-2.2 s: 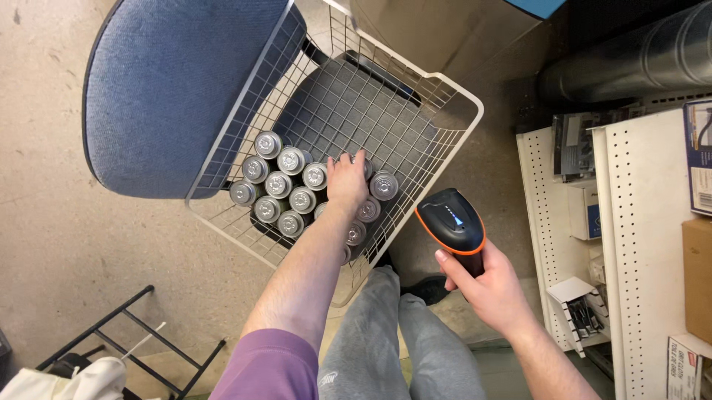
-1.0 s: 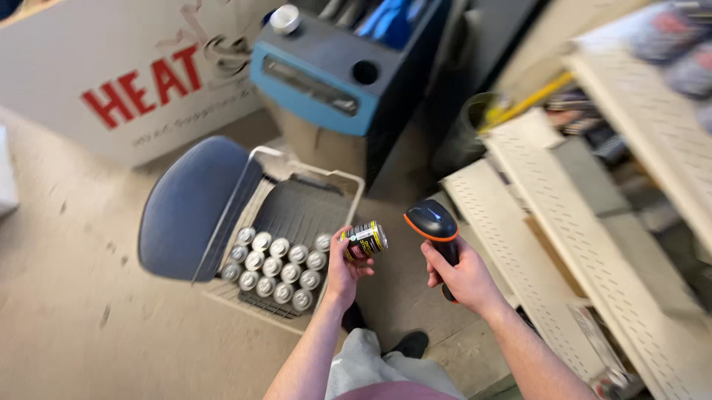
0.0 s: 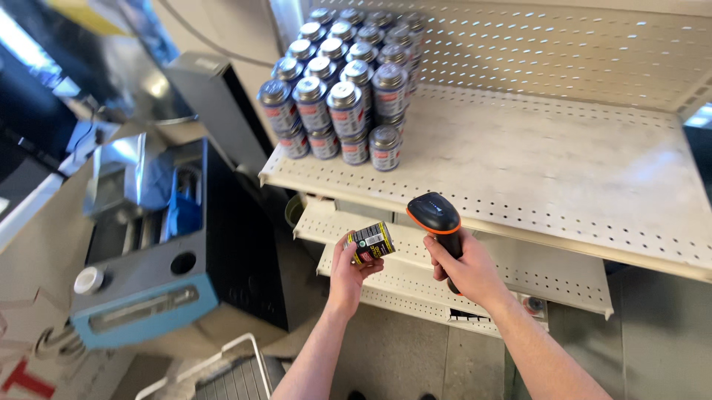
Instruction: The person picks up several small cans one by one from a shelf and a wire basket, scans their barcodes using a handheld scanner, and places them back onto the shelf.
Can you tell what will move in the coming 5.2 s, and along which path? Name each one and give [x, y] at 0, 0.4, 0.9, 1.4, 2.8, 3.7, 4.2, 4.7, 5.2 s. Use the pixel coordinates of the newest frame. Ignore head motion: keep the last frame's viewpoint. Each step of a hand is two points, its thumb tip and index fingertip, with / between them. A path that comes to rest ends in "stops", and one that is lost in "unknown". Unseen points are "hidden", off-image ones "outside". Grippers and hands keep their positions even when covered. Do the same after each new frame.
black and orange barcode scanner: [436, 219] [421, 214] [392, 203] [382, 198] [535, 129] [536, 109] [411, 178] [309, 306] [290, 368]
small yellow and black can: [370, 242] [361, 185] [353, 160] [349, 161] [460, 101] [453, 79] stops
left hand: [350, 245]/[352, 232] [343, 186]/[343, 172] [340, 162]/[337, 144] [334, 164]/[332, 144] [480, 112]/[445, 91] [468, 101]/[431, 77] [365, 243]/[360, 240] outside outside
right hand: [426, 240]/[433, 254] [402, 232]/[411, 258] [379, 230]/[385, 236] [371, 224]/[376, 230] [516, 150]/[523, 167] [520, 127]/[526, 146] [411, 202]/[407, 202] [321, 327]/[319, 321] [295, 387]/[300, 385]

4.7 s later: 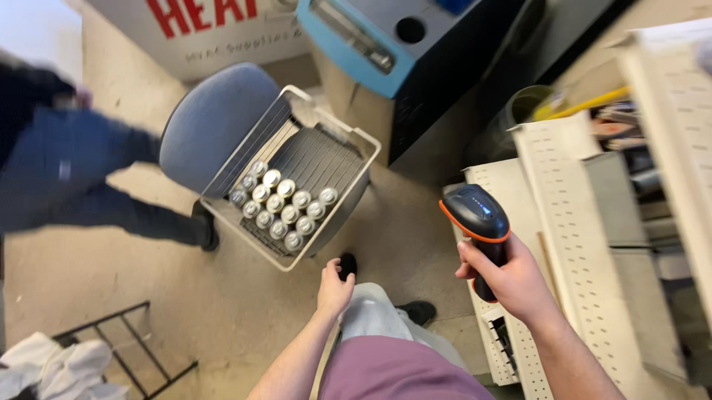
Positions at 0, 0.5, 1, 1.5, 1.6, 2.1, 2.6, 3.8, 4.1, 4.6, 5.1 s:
black and orange barcode scanner: [477, 219] [390, 215] [360, 204] [365, 203] [376, 207] [465, 283] outside outside outside outside outside
small yellow and black can: [328, 197] [328, 197] [333, 199] [320, 184] [318, 189] [384, 259] [555, 349] outside outside outside outside
left hand: [353, 275]/[338, 260] [317, 220]/[311, 208] [331, 210]/[332, 186] [327, 196]/[315, 175] [322, 197]/[309, 181] [376, 245]/[387, 241] [548, 331]/[562, 319] outside outside outside outside
right hand: [463, 247]/[466, 238] [379, 231]/[381, 233] [351, 219]/[355, 219] [354, 216]/[358, 217] [362, 220]/[366, 224] [443, 293]/[439, 300] outside outside outside outside outside

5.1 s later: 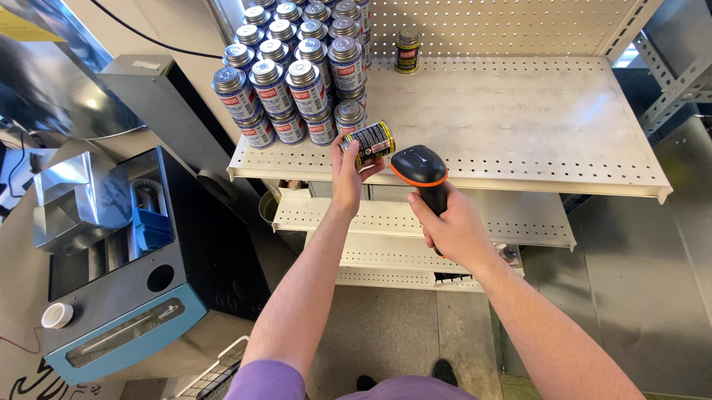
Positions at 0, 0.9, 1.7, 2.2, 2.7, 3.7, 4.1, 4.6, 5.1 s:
black and orange barcode scanner: [422, 171] [460, 158] [528, 72] [526, 68] [498, 76] [309, 341] [289, 379] [286, 395] [283, 396]
small yellow and black can: [369, 142] [385, 139] [440, 38] [433, 51] stops
left hand: [353, 143]/[349, 133] [368, 137]/[364, 128] [455, 50]/[432, 20] [447, 61]/[426, 40] [446, 70]/[424, 46] outside outside outside outside
right hand: [413, 198]/[418, 207] [442, 182]/[447, 187] [512, 91]/[514, 99] [516, 88]/[518, 93] [485, 96]/[489, 108] [319, 355]/[325, 355] [298, 395]/[305, 394] outside outside

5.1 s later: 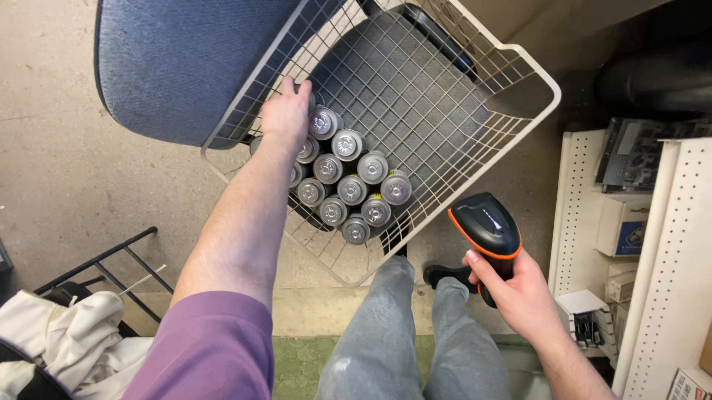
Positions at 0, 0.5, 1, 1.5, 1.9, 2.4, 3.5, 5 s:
black and orange barcode scanner: [486, 230] [498, 232] [538, 322] outside outside hidden hidden hidden
small yellow and black can: [300, 100] [318, 123] [403, 243] [522, 357] outside hidden hidden hidden
left hand: [293, 116]/[304, 90] [330, 141]/[296, 109] [380, 248]/[366, 220] [483, 334]/[491, 292] outside unknown
right hand: [472, 257]/[471, 255] [478, 266]/[482, 255] [506, 372]/[507, 357] outside outside unknown

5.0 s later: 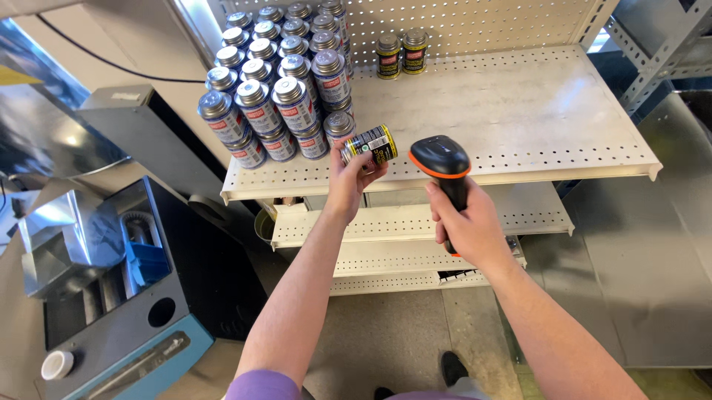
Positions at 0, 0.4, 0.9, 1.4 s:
black and orange barcode scanner: [442, 163] [479, 144] [523, 88] [542, 77]
small yellow and black can: [369, 147] [406, 130] [450, 42] [453, 44]
left hand: [363, 150]/[351, 136] [413, 130]/[380, 114] [459, 62]/[446, 23] [463, 54]/[450, 25]
right hand: [429, 187]/[433, 201] [465, 166]/[466, 177] [512, 109]/[515, 123] [535, 96]/[535, 106]

